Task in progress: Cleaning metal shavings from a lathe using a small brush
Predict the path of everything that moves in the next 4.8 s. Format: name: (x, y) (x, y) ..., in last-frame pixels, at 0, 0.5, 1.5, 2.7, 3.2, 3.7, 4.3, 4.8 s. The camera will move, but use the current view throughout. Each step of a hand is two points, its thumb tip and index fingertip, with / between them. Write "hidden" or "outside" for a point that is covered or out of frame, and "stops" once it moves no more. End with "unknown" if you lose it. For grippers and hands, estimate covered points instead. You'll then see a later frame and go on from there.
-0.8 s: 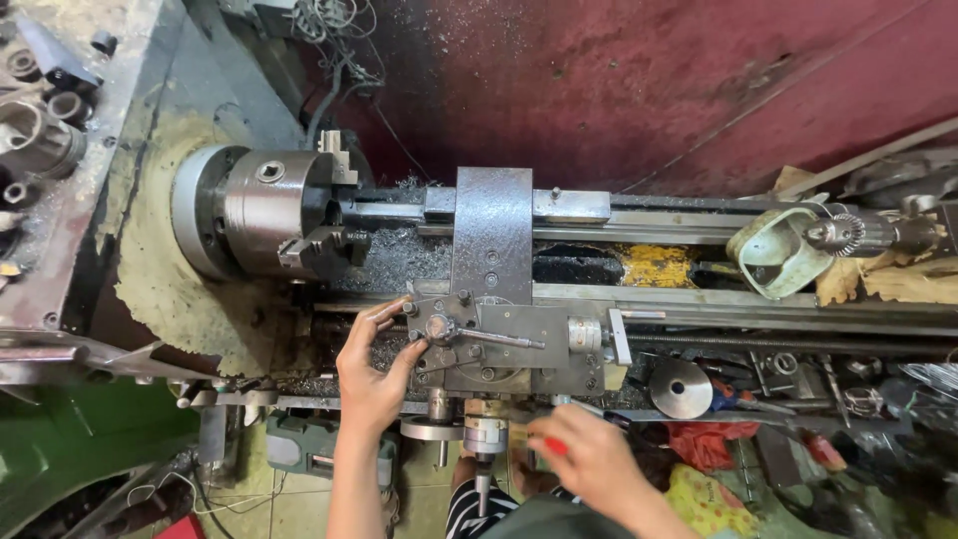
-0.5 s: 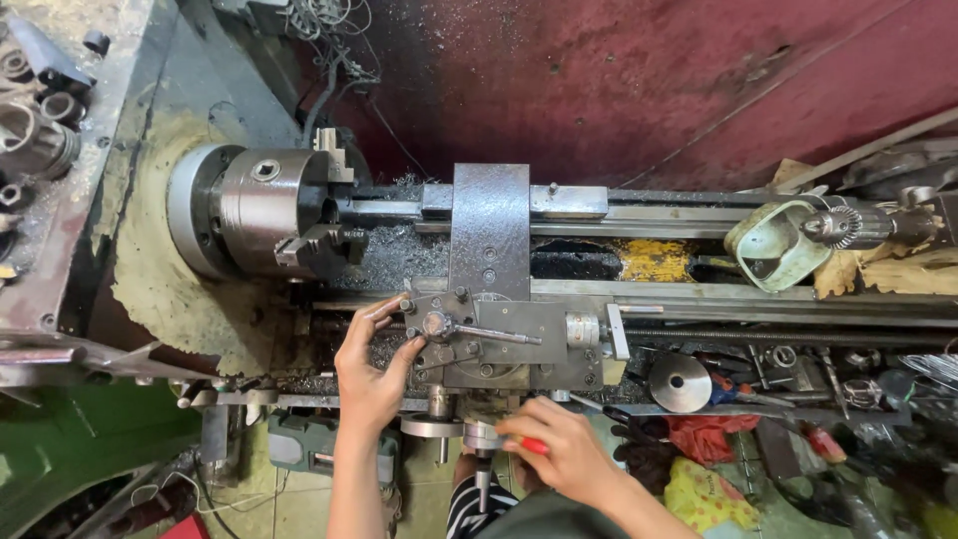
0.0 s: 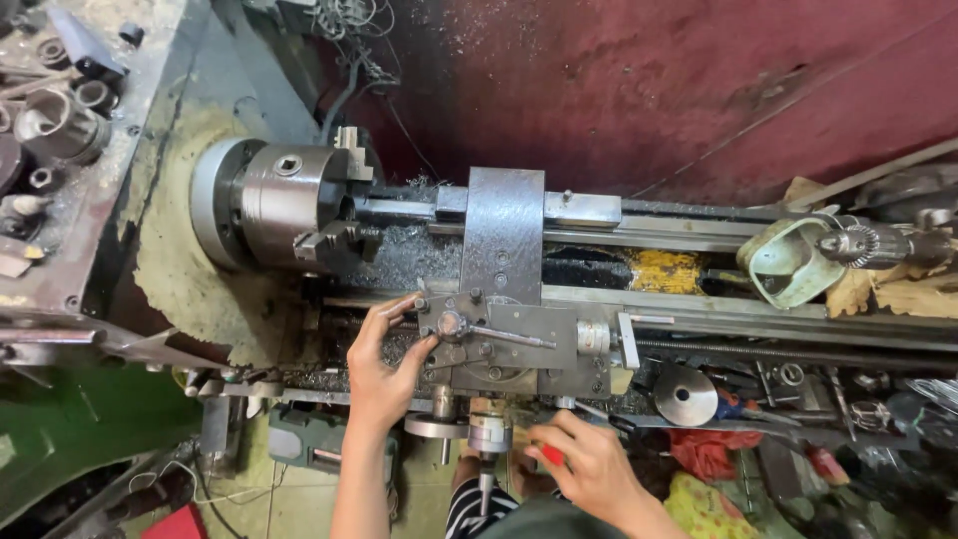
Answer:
small red-handled brush: (536, 443) (554, 415) (530, 430) (566, 413) (507, 427) (577, 390) (657, 293) (636, 370)
right hand: (529, 447)/(532, 437) (546, 419)/(544, 416) (517, 434)/(520, 429) (565, 413)/(565, 412) (498, 432)/(490, 421) (572, 393)/(572, 387) (663, 290)/(661, 287) (636, 368)/(633, 373)

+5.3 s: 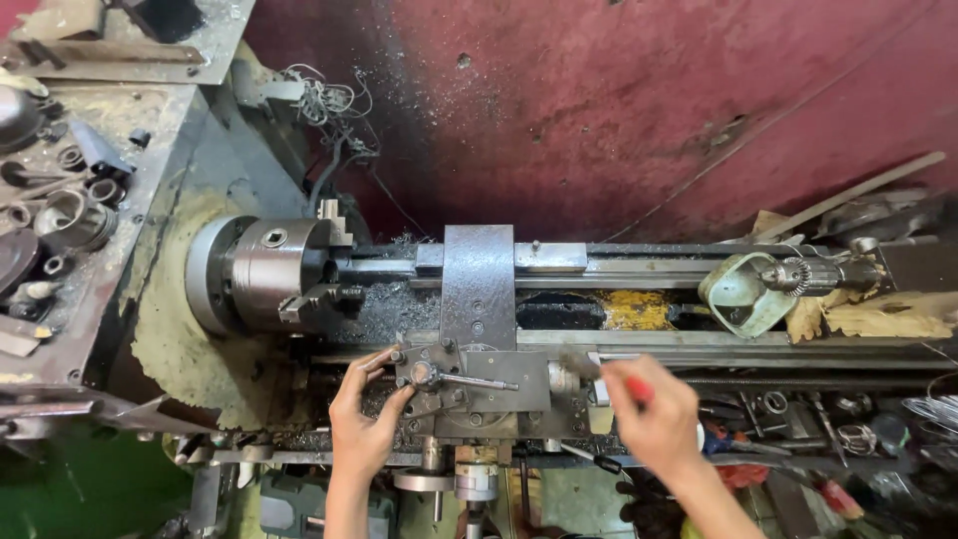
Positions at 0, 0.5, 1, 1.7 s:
small red-handled brush: (605, 376) (619, 312) (552, 251) (551, 245)
right hand: (609, 377)/(604, 376) (621, 311)/(620, 315) (556, 244)/(550, 251) (553, 250)/(550, 244)

